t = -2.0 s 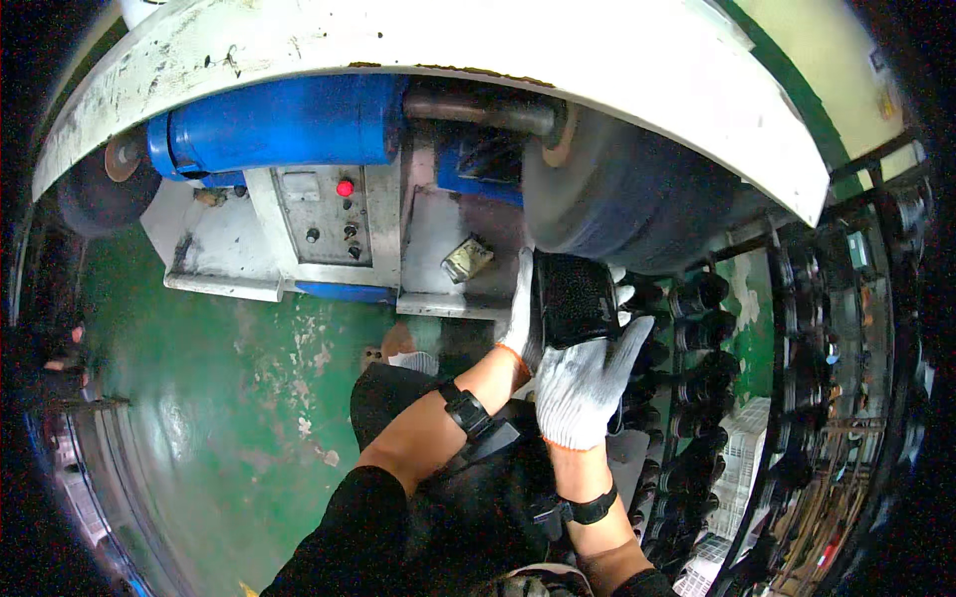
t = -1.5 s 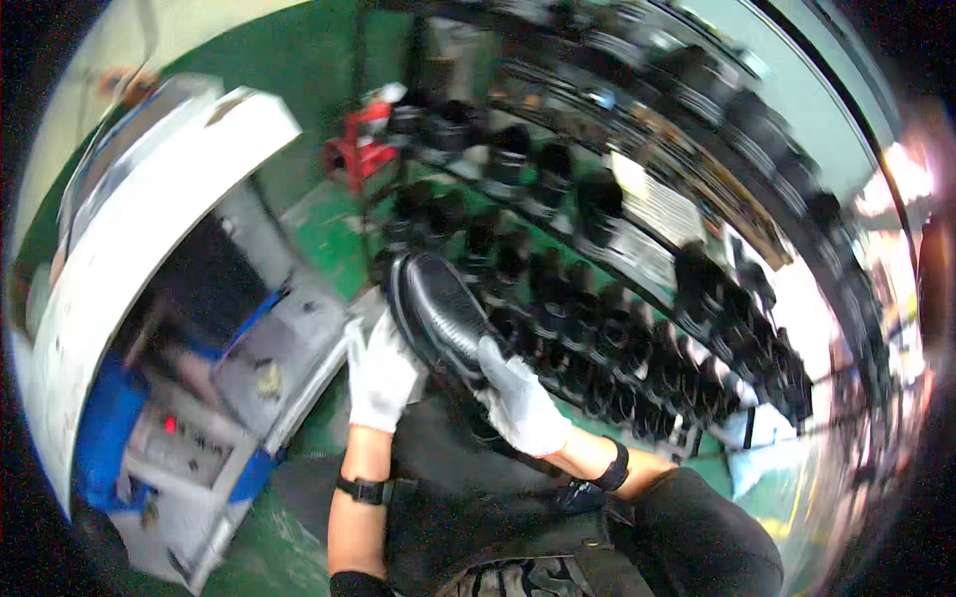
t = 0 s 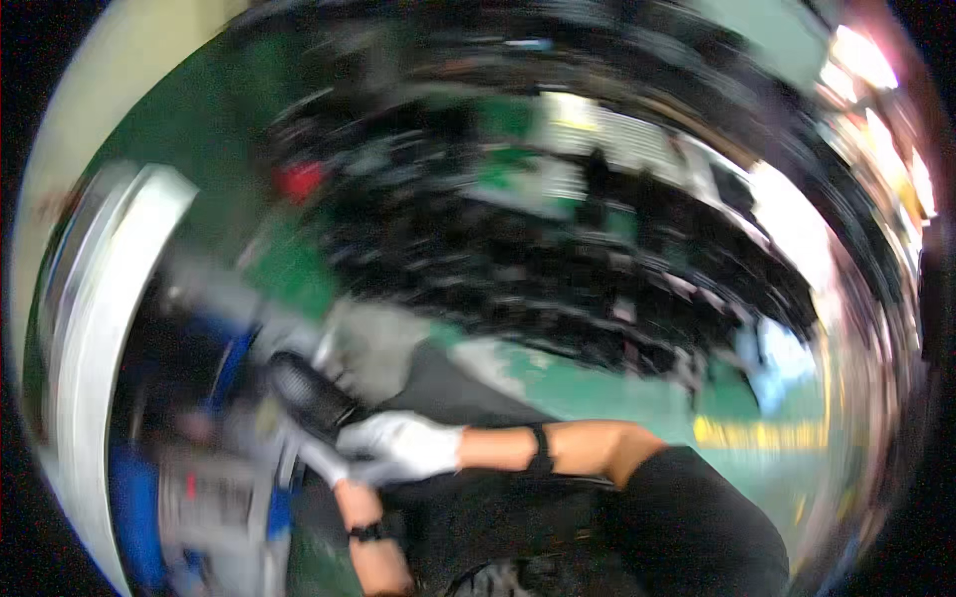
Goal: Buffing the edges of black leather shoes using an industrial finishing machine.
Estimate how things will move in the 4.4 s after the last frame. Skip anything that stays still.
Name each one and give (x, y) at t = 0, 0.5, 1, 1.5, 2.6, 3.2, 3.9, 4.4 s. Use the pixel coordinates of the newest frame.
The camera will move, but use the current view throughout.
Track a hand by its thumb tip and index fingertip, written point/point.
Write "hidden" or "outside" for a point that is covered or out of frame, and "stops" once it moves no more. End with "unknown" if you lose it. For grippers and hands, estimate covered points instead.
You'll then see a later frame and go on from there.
black leather shoe: (318, 400) (266, 422) (235, 423) (225, 415) (258, 404) (213, 414) (277, 359) (251, 401)
left hand: (320, 441)/(347, 425) (230, 422)/(237, 391) (198, 418)/(205, 394) (205, 419)/(209, 397) (246, 403)/(237, 383) (197, 433)/(194, 406) (232, 370)/(238, 346) (232, 410)/(231, 384)
right hand: (365, 467)/(364, 452) (282, 405)/(274, 398) (256, 393)/(248, 386) (243, 379)/(227, 366) (268, 352)/(252, 339) (236, 396)/(216, 385) (255, 329)/(269, 333) (236, 382)/(225, 368)

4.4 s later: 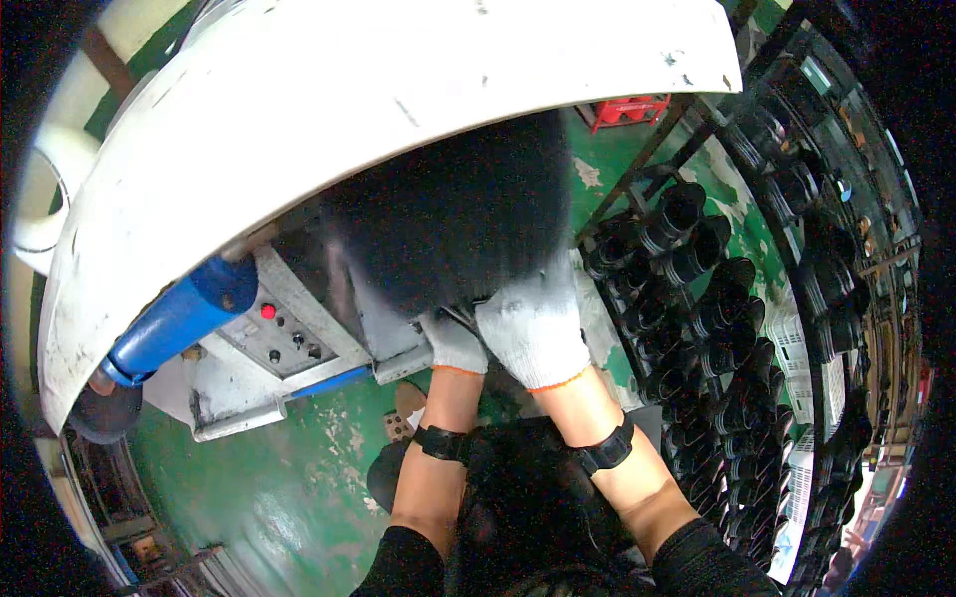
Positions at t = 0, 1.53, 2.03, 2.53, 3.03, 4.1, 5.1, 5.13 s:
black leather shoe: (466, 313) (840, 396) stops
black leather shoe: hidden (837, 301) (834, 364) (536, 406) (495, 346) (456, 349) (462, 317) (457, 315)
left hand: (417, 284)/(440, 254) (555, 429)/(588, 425) (578, 437)/(608, 433) (469, 366)/(513, 344) (417, 267)/(467, 252) (373, 273)/(408, 263) (450, 280)/(444, 252) (448, 282)/(440, 253)
right hand: (487, 293)/(486, 261) (871, 347)/(864, 331) (810, 372)/(804, 378) (566, 431)/(553, 405) (536, 269)/(514, 283) (489, 284)/(475, 264) (529, 283)/(520, 259) (524, 286)/(517, 261)

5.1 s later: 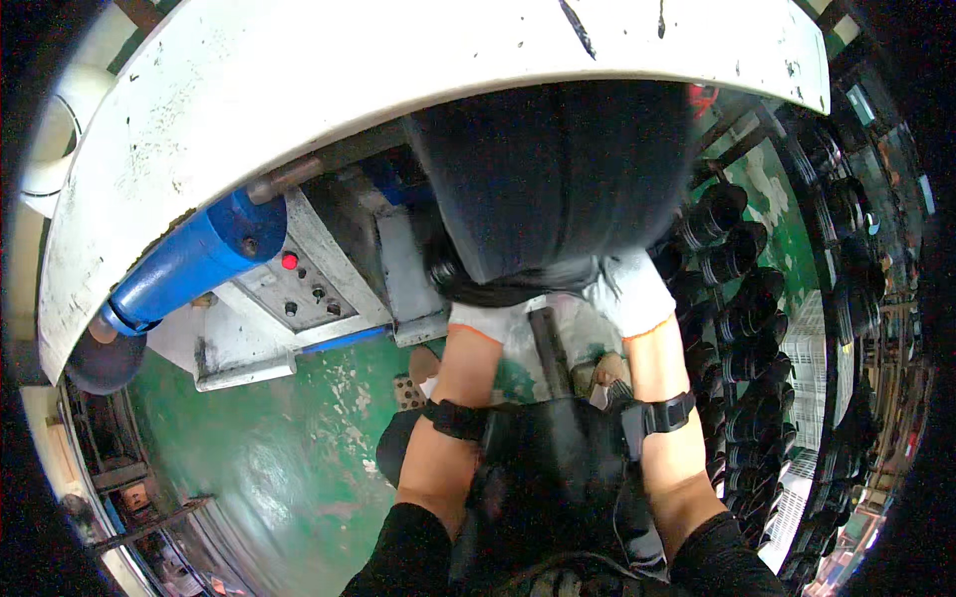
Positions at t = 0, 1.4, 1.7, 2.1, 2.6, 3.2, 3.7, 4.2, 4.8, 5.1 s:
black leather shoe: (511, 281) (613, 223) (651, 321) (576, 323) (755, 412) (862, 376) (876, 400) (876, 400) hidden hidden
black leather shoe: (868, 302) (868, 302) (868, 302) (868, 302) (868, 302) (868, 302) (842, 350) (564, 352) (508, 302) (506, 295)
left hand: (504, 244)/(497, 213) (509, 218)/(547, 197) (504, 227)/(556, 206) (526, 259)/(597, 244) (587, 285)/(652, 299) (588, 289)/(632, 298) (598, 300)/(633, 310) (538, 297)/(571, 273) (437, 218)/(477, 203) (434, 215)/(472, 201)
right hand: (583, 261)/(578, 234) (575, 223)/(572, 205) (622, 205)/(567, 182) (629, 319)/(598, 271) (749, 440)/(765, 405) (897, 342)/(889, 328) (800, 349)/(803, 365) (602, 364)/(575, 366) (541, 280)/(538, 259) (552, 260)/(548, 233)

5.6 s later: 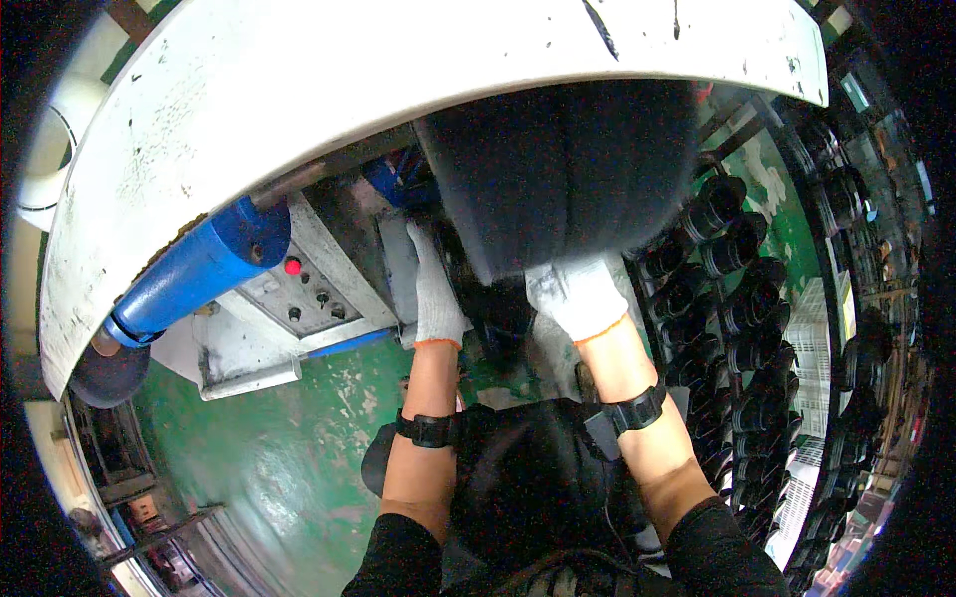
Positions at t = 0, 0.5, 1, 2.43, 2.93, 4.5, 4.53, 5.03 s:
black leather shoe: (496, 313) (502, 330) (496, 274) (607, 301) (553, 305) (889, 320) stops
black leather shoe: (852, 202) (852, 202) (852, 202) (852, 202) (852, 202) (849, 251) (831, 257) (551, 350)
left hand: (425, 224)/(465, 211) (445, 222)/(488, 216) (470, 201)/(510, 180) (556, 223)/(551, 191) (473, 247)/(517, 217) (586, 293)/(623, 298) (586, 295)/(624, 301) (486, 277)/(539, 262)
right hand: (544, 255)/(540, 216) (545, 243)/(547, 203) (576, 232)/(567, 206) (610, 224)/(611, 229) (624, 275)/(553, 243) (796, 237)/(803, 266) (782, 260)/(791, 292) (596, 337)/(579, 334)

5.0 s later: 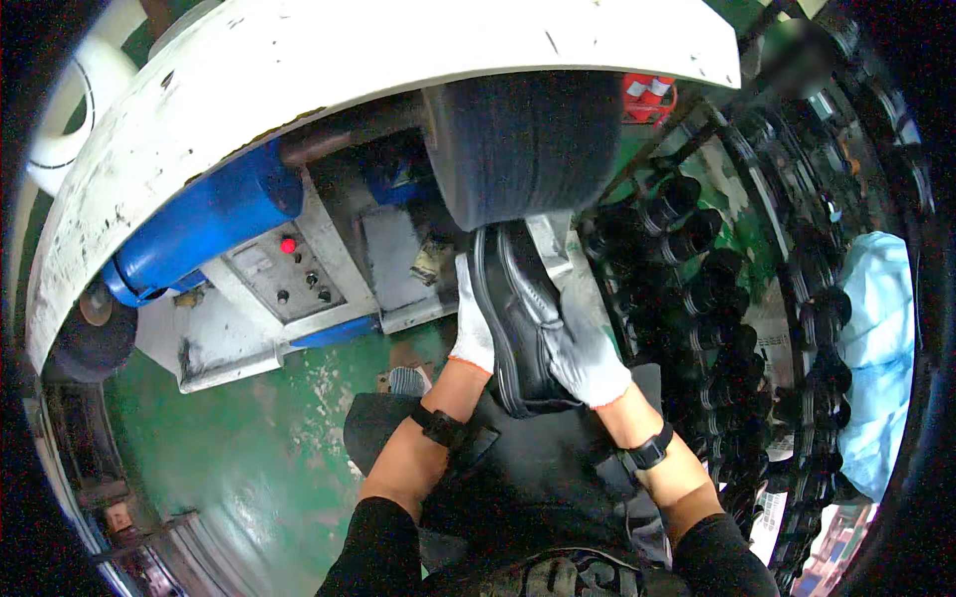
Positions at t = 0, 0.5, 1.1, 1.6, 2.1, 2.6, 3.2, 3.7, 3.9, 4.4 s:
black leather shoe: (520, 313) (478, 265) (437, 252) (468, 295) (506, 242) (411, 222) (570, 253) (607, 262) (532, 248) (596, 300)
left hand: (460, 252)/(505, 241) (453, 287)/(436, 248) (385, 255)/(401, 243) (385, 247)/(387, 233) (508, 218)/(490, 194) (371, 210)/(398, 182) (489, 212)/(513, 195) (459, 222)/(490, 202) (451, 235)/(499, 200) (516, 246)/(586, 248)
right hand: (559, 302)/(543, 299) (483, 271)/(480, 262) (463, 249)/(461, 248) (524, 250)/(512, 230) (564, 226)/(553, 216) (481, 258)/(479, 246) (569, 208)/(568, 189) (511, 219)/(528, 200) (524, 249)/(551, 224) (627, 327)/(596, 308)

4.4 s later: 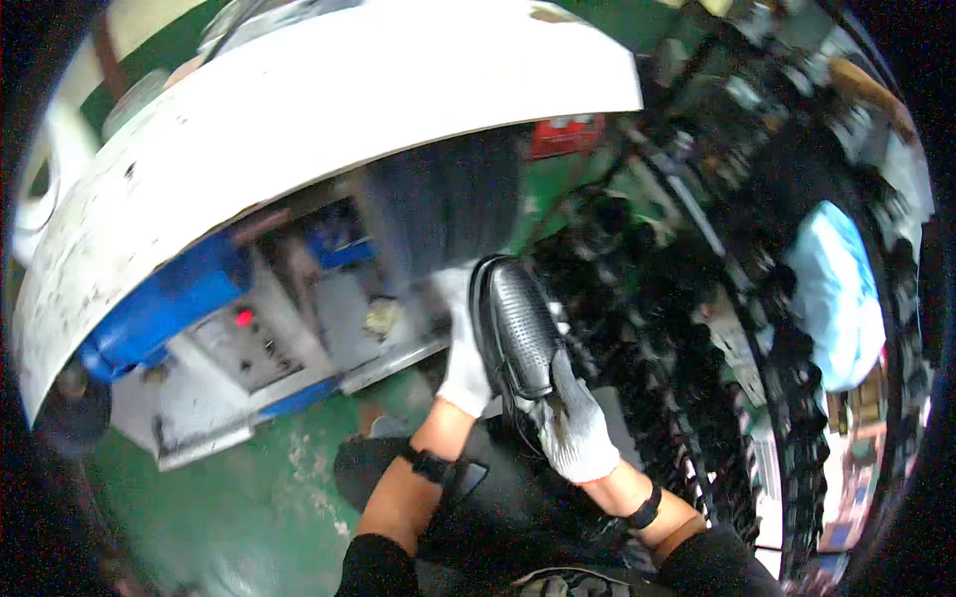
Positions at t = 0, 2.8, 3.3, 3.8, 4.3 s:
black leather shoe: hidden (413, 321) (428, 360) (428, 330) (367, 302)
left hand: (450, 297)/(517, 288) (355, 266)/(381, 252) (355, 269)/(382, 263) (408, 295)/(407, 270) (341, 269)/(358, 243)
right hand: (562, 354)/(531, 342) (458, 287)/(453, 267) (446, 285)/(441, 268) (474, 275)/(472, 250) (435, 297)/(430, 273)

